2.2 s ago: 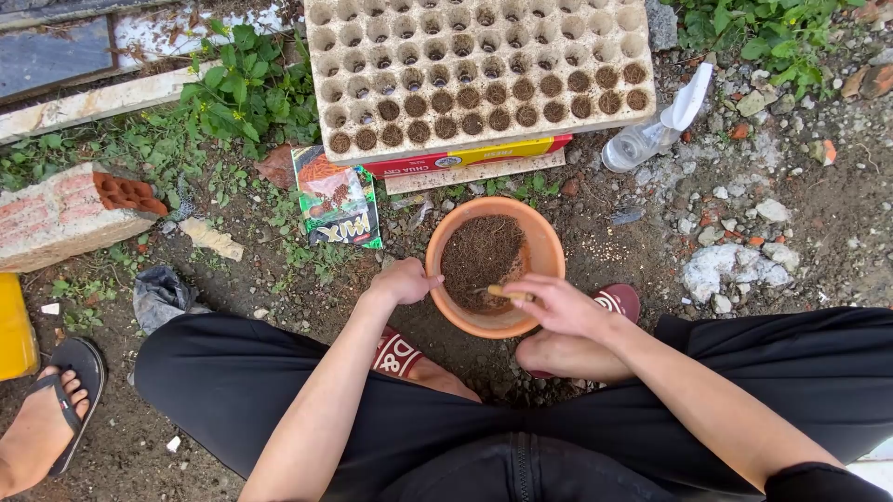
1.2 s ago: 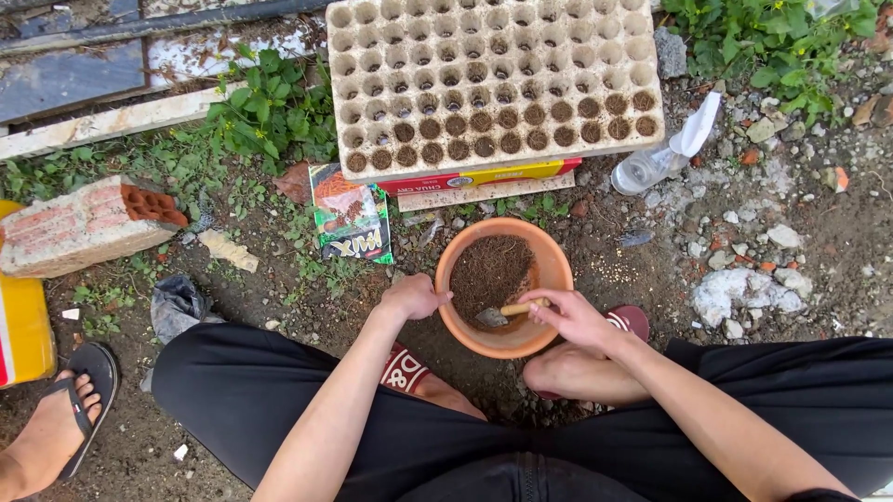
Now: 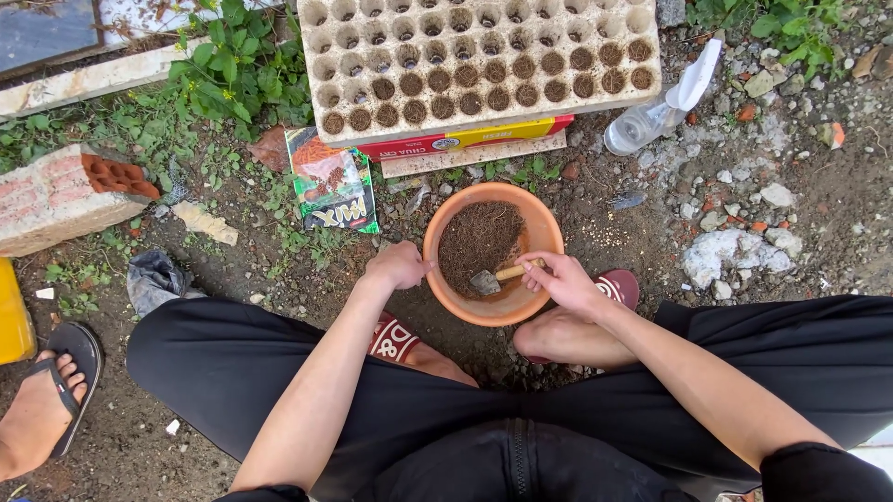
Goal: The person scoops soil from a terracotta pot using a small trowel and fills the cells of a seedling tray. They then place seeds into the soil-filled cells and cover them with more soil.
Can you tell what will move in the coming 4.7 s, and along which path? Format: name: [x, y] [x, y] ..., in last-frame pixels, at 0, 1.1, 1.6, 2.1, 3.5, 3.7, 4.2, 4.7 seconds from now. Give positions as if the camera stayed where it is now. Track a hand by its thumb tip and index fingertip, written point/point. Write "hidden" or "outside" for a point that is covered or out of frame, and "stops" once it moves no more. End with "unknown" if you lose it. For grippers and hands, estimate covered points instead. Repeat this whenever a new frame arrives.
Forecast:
small trowel with wooden handle: [504, 275] [500, 277] [507, 274] [497, 282] [508, 261] [513, 224] [414, 76] [402, 56]
left hand: [427, 263]/[417, 277] [429, 267]/[421, 279] [431, 267]/[423, 279] [428, 265]/[420, 276] [402, 220]/[403, 236] [350, 186]/[340, 194] [316, 95]/[324, 59] [349, 90]/[354, 67]
right hand: [529, 265]/[519, 262] [520, 279]/[507, 271] [527, 267]/[520, 263] [519, 281]/[506, 273] [551, 237]/[534, 244] [566, 206]/[545, 208] [472, 60]/[454, 63] [444, 29]/[430, 37]

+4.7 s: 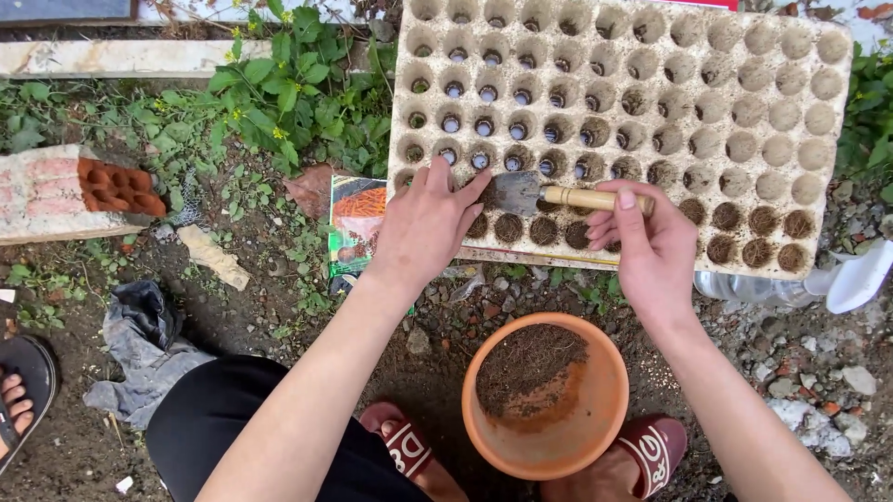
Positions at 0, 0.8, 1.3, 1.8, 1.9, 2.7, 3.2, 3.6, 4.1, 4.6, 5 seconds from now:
small trowel with wooden handle: [558, 195] [562, 214] [567, 191] [518, 221] [527, 219] [530, 212] [555, 233] [580, 247] [626, 270] [636, 266] [650, 262]
left hand: [475, 204]/[485, 176] [478, 222]/[476, 185] [516, 245]/[473, 197] [497, 247]/[456, 202] [493, 248]/[454, 202] [499, 244]/[461, 190] [500, 246]/[468, 193] [500, 243]/[474, 189] [493, 233]/[495, 190] [491, 204]/[487, 204] [480, 236]/[483, 235]
right hand: [629, 192]/[599, 186] [615, 227]/[600, 211] [611, 204]/[604, 188] [546, 274]/[532, 253] [561, 268]/[546, 246] [558, 266]/[549, 239] [591, 270]/[583, 249] [623, 286]/[615, 265] [687, 306]/[682, 285] [700, 306]/[695, 285] [715, 305]/[712, 284]

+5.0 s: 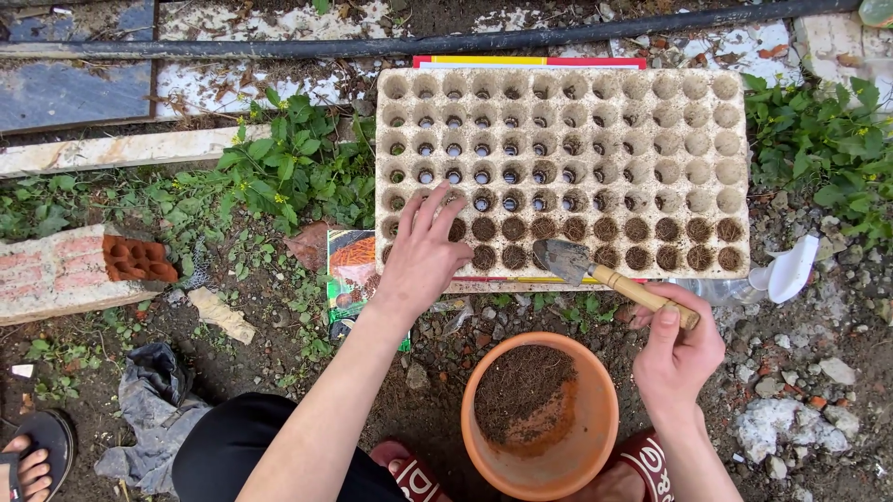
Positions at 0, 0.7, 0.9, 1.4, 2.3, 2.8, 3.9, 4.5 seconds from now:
small trowel with wooden handle: [606, 275] [686, 248] [709, 259] [620, 278] [604, 271] [620, 251] [469, 232] [468, 216]
left hand: [461, 267]/[464, 266] [526, 353]/[521, 349] [566, 472]/[567, 436] [456, 287]/[452, 260] [467, 238]/[461, 227] [453, 272]/[442, 262] [338, 230]/[332, 213] [345, 238]/[351, 229]
right hand: [662, 305]/[659, 288] [745, 297]/[729, 274] [756, 314]/[744, 284] [683, 299]/[671, 283] [661, 293]/[651, 278] [650, 299]/[627, 270] [446, 240]/[470, 260] [446, 229]/[474, 249]

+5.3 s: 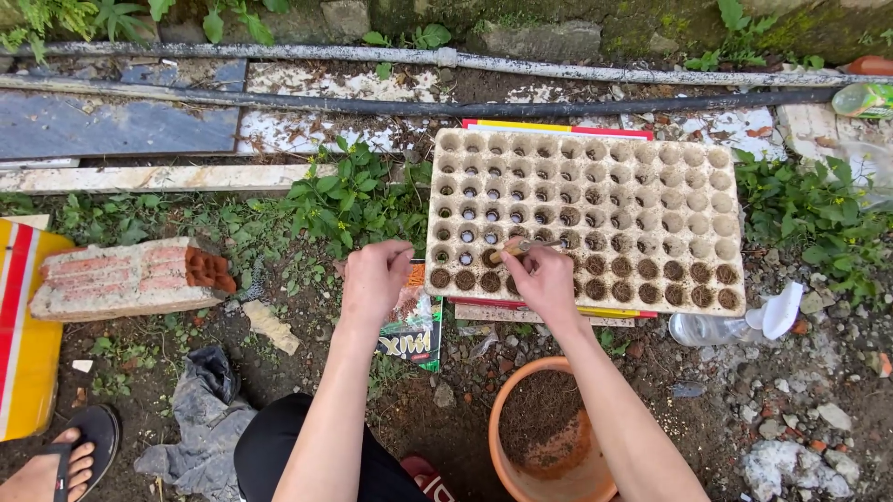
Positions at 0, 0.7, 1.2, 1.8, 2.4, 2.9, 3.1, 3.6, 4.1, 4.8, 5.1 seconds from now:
left hand: [405, 259]/[412, 253] [402, 281]/[410, 275] [407, 262]/[413, 262] [405, 250]/[404, 279] [400, 236]/[401, 276] [399, 249]/[401, 242] [399, 245]/[405, 258] [409, 256]/[411, 254] [408, 260]/[411, 258] [411, 243]/[363, 211] [416, 242]/[372, 216]
right hand: [500, 257]/[523, 277] [495, 252]/[517, 275] [501, 254]/[520, 277] [500, 255]/[519, 279] [498, 257]/[522, 283] [499, 248]/[524, 270] [489, 254]/[514, 273] [491, 251]/[517, 274] [490, 261]/[509, 279] [492, 258]/[510, 275] [488, 252]/[507, 267]

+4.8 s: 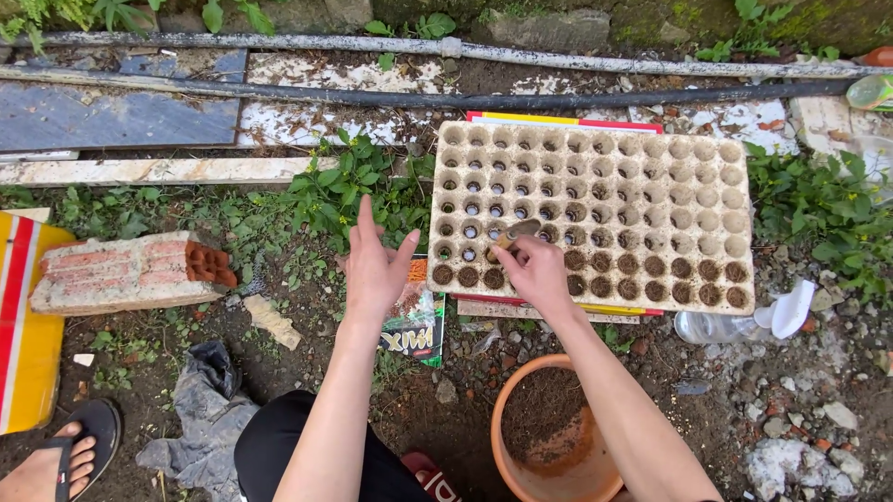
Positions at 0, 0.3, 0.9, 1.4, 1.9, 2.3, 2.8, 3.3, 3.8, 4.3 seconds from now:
left hand: [412, 234]/[364, 201] [417, 233]/[372, 207] [413, 236]/[378, 215] [418, 257]/[411, 244] [418, 260]/[402, 240] [418, 262]/[399, 243] [418, 264]/[402, 249] stops
right hand: [494, 250]/[513, 268] [491, 244]/[510, 259] [499, 251]/[523, 269] [490, 251]/[508, 264] [492, 254]/[508, 273] [483, 253]/[500, 268] [489, 257]/[504, 273] [486, 247]/[506, 266] [492, 245]/[499, 250] [490, 251]/[506, 268]

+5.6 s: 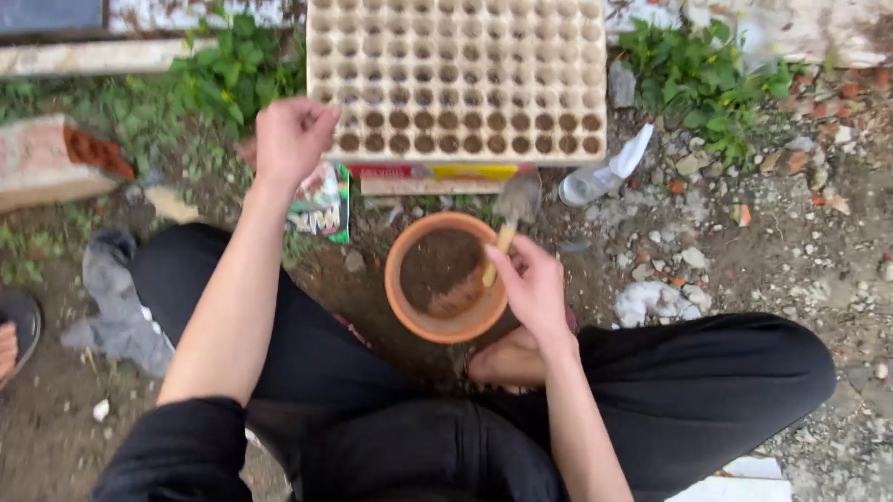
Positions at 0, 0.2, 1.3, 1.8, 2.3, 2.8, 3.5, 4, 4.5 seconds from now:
small trowel with wooden handle: [508, 230] [518, 241] [507, 273] [513, 266] [498, 263] [498, 259] [491, 272] [508, 267] [515, 287]
left hand: [332, 116]/[325, 132] [363, 157]/[353, 167] [367, 238]/[371, 236] [432, 228]/[422, 223] [397, 229]/[388, 252] [381, 234]/[388, 238] [422, 263]/[427, 237] [406, 260]/[408, 237] [421, 292]/[401, 266]
right hand: [489, 251]/[492, 243] [503, 274]/[504, 261] [506, 294]/[479, 286] [516, 278]/[492, 269] [506, 262]/[480, 261] [505, 249]/[496, 250] [501, 292]/[486, 270] [510, 261]/[509, 266] [509, 280]/[516, 288]

